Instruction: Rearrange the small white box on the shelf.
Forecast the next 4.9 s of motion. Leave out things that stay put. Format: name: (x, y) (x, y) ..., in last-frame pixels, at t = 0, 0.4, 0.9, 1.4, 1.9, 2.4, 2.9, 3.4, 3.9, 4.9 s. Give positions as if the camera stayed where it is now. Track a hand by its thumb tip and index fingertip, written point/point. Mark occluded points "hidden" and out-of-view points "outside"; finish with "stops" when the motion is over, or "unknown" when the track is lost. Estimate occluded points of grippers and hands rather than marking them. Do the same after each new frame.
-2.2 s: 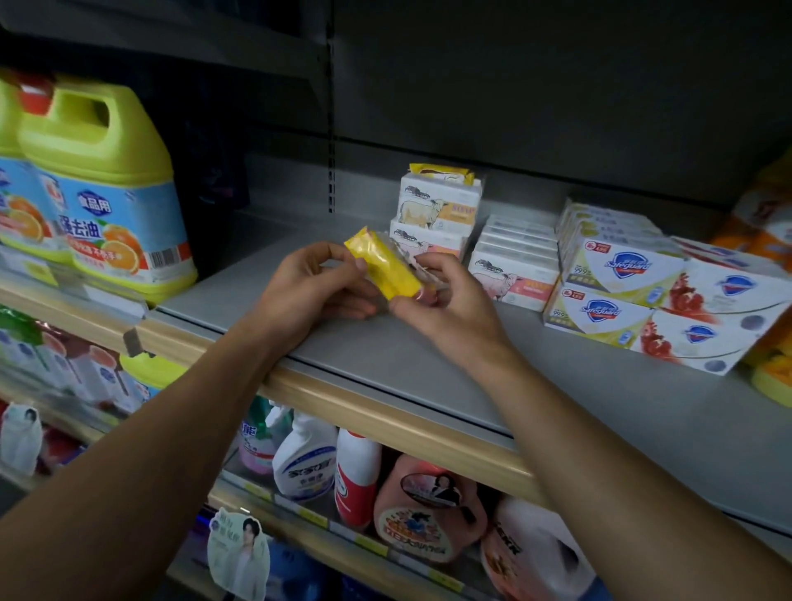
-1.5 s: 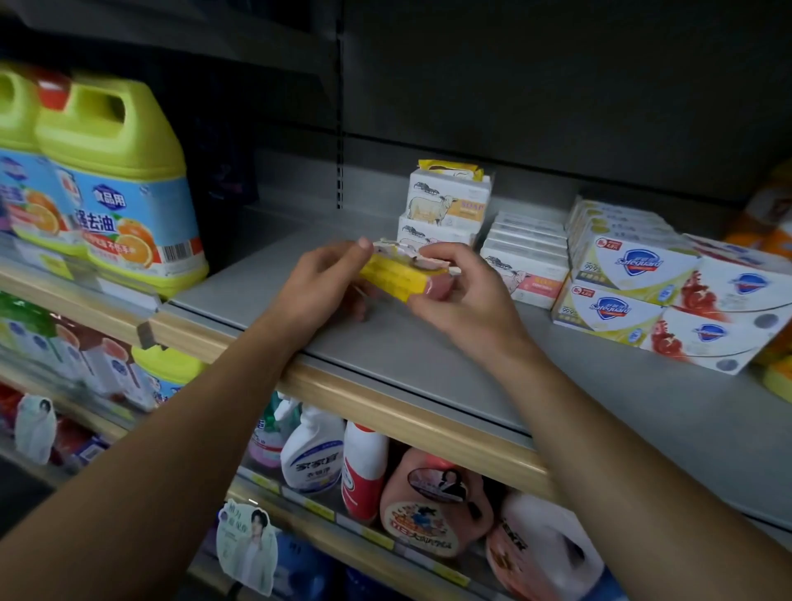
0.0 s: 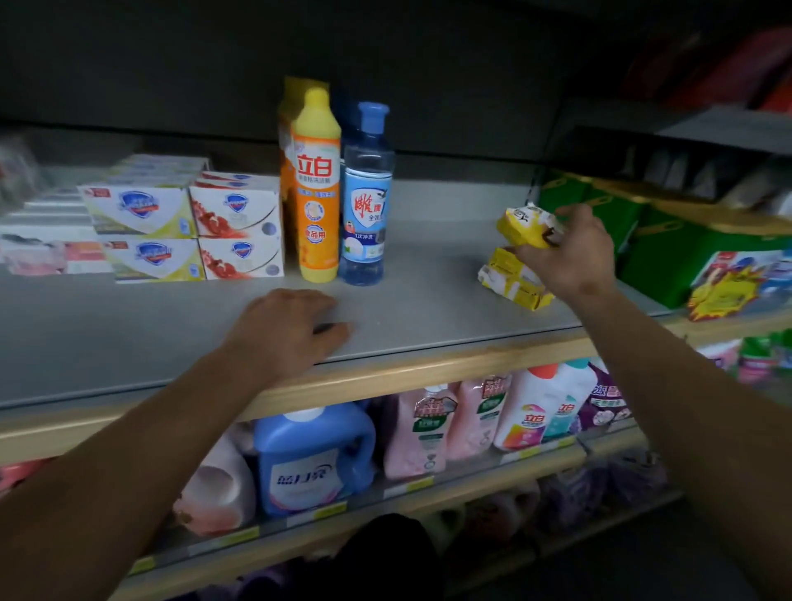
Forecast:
yellow soap packet: (527, 227) (521, 242) (538, 247) hidden hidden hidden hidden hidden hidden hidden
small white box with yellow-orange label: (10, 176) (10, 176) (10, 176) (10, 176) outside outside outside outside outside outside
left hand: (350, 324)/(332, 304) (347, 323)/(333, 298) (322, 307)/(320, 289) outside outside outside outside outside outside outside
right hand: (514, 248)/(556, 218) (520, 249)/(544, 234) (415, 252)/(432, 220) (5, 240)/(19, 191) outside outside outside outside outside outside

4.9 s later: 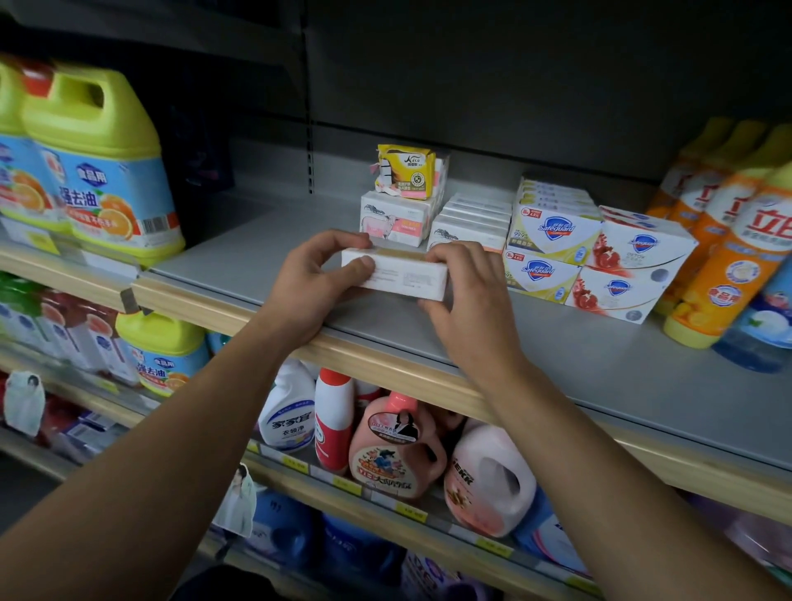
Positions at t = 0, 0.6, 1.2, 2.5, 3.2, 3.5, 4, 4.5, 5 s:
small white box with yellow-orange label: (395, 274) (411, 290) (458, 263) (475, 260) (462, 257) stops
yellow soap packet with cartoon print: (405, 172) (405, 172) (405, 172) (405, 172) (404, 171) (410, 173) (401, 172) (418, 268) (411, 272)
left hand: (373, 262)/(371, 248) (397, 278)/(389, 242) (452, 260)/(462, 228) (469, 258)/(475, 224) (342, 265)/(330, 262) (338, 265)/(330, 261) (346, 262)/(334, 252) (415, 290)/(411, 270) (410, 280)/(402, 286)
right hand: (423, 298)/(428, 262) (464, 258)/(478, 234) (531, 253)/(554, 203) (536, 245)/(560, 201) (408, 194)/(424, 160) (411, 172)/(431, 150) (404, 182)/(414, 155) (422, 291)/(425, 266) (424, 287)/(444, 243)

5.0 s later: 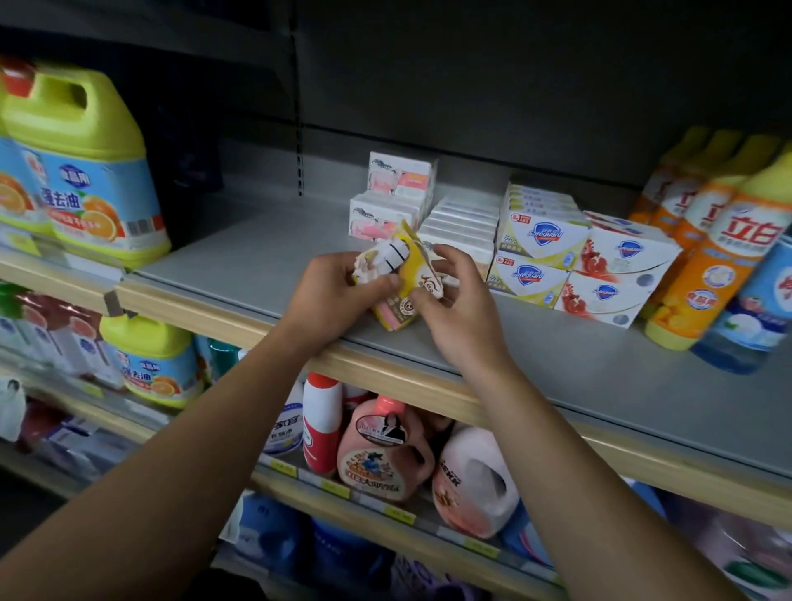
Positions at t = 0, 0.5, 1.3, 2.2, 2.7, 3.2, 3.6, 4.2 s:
yellow soap packet with cartoon print: (398, 275) (510, 264) outside outside hidden hidden hidden hidden
left hand: (397, 283)/(388, 289) (480, 220)/(498, 270) (747, 426)/(704, 381) (731, 400)/(729, 382) (449, 282)/(448, 268) (391, 213)/(383, 195) (384, 230)/(376, 203) (381, 223)/(369, 201)
right hand: (410, 291)/(431, 247) (501, 284)/(522, 252) outside outside (536, 234)/(551, 202) (504, 235)/(527, 212) stops

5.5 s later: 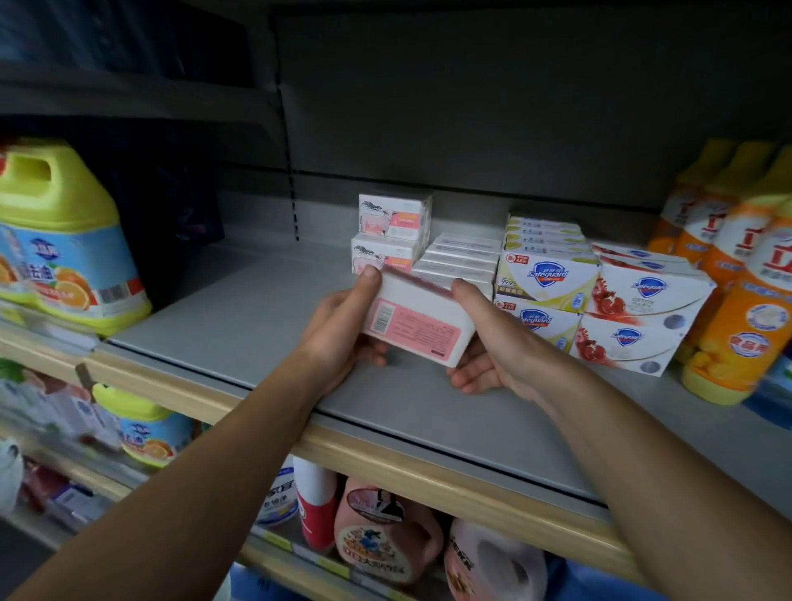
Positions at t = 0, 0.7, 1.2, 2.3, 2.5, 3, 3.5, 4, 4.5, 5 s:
small white box with pink label: (418, 318) (421, 281) (417, 304) (420, 341) (424, 258) (463, 227) (473, 235) (466, 238) stops
small white box with pink label: (391, 217) (391, 217) (391, 217) (391, 217) (391, 217) (391, 217) (391, 217) (388, 219) (370, 202) (369, 302)
left hand: (378, 265)/(404, 310) (366, 263)/(394, 289) (386, 288)/(402, 288) (370, 317)/(359, 319) (363, 319)/(357, 319) (363, 317)/(360, 309) (360, 316)/(361, 305) (359, 302)/(356, 288) (352, 286)/(334, 267) (346, 271)/(350, 296)
right hand: (451, 282)/(431, 350) (437, 316)/(453, 253) (445, 323)/(436, 275) (408, 341)/(405, 300) (409, 259)/(407, 225) (449, 227)/(447, 210) (463, 230)/(463, 224) (391, 223)/(405, 206) (385, 202)/(382, 173) (372, 319)/(384, 275)

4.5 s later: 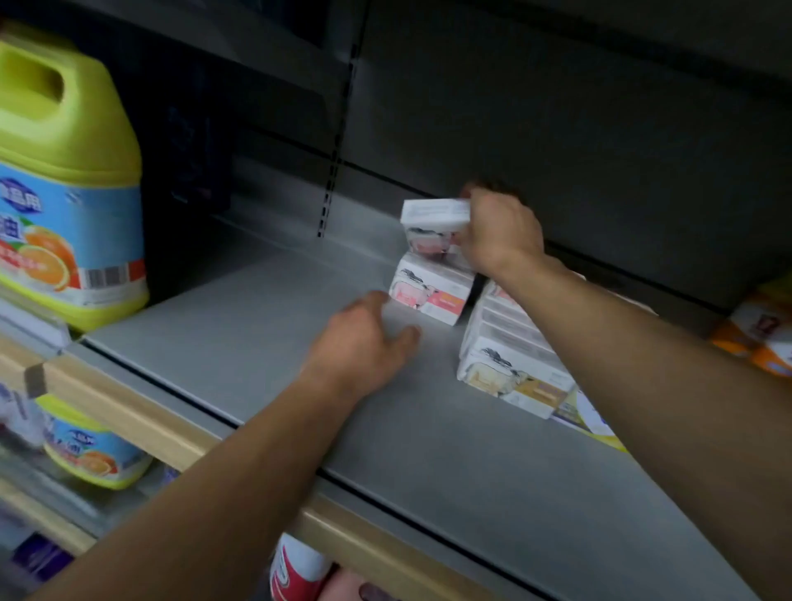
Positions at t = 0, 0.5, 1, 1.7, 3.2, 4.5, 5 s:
small white box with pink label: (438, 226) (450, 362) (476, 398) (465, 386) (487, 398) (527, 284) (528, 277)
left hand: (414, 326)/(386, 294) (440, 323)/(433, 352) (452, 345)/(425, 382) (439, 377)/(444, 338) (421, 343)/(425, 349) (412, 366)/(405, 339) (414, 366)/(405, 338)
right hand: (460, 232)/(465, 199) (462, 390)/(480, 335) (529, 386)/(490, 399) (482, 414)/(501, 374) (479, 400)/(485, 345) (530, 297)/(526, 252) (525, 294)/(528, 257)

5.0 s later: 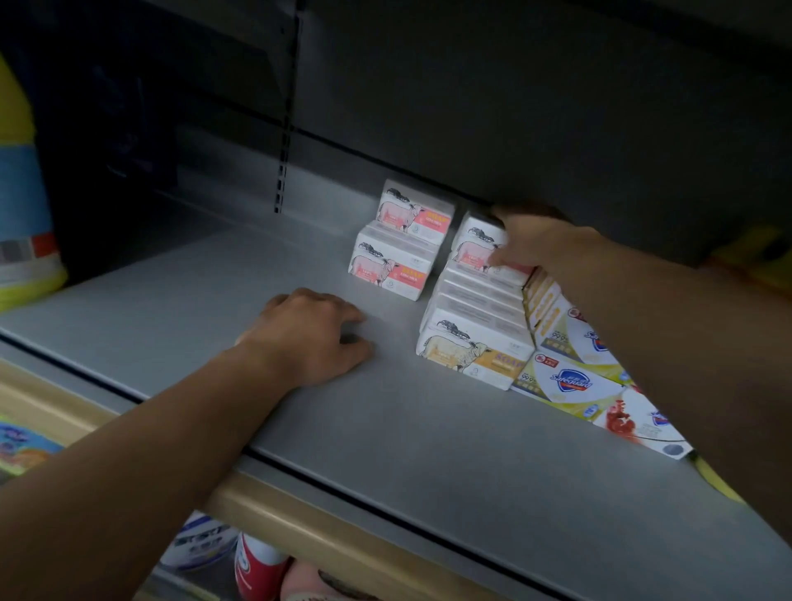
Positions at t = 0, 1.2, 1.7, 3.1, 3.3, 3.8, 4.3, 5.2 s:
small white box with pink label: (413, 213) (409, 214) (388, 259) (450, 396) (434, 410) (430, 389) (423, 399) (438, 412)
left hand: (369, 342)/(363, 314) (362, 316)/(352, 309) (381, 290)/(360, 247) (417, 356)/(379, 391) (403, 339)/(402, 348) (396, 381)/(410, 336) (407, 410)/(411, 359) (392, 335)/(398, 340)
right hand: (487, 265)/(490, 228) (416, 222)/(434, 198) (404, 277)/(409, 225) (532, 386)/(461, 405) (453, 451)/(469, 390) (469, 411)/(484, 388) (446, 456)/(456, 379) (436, 417)/(445, 355)

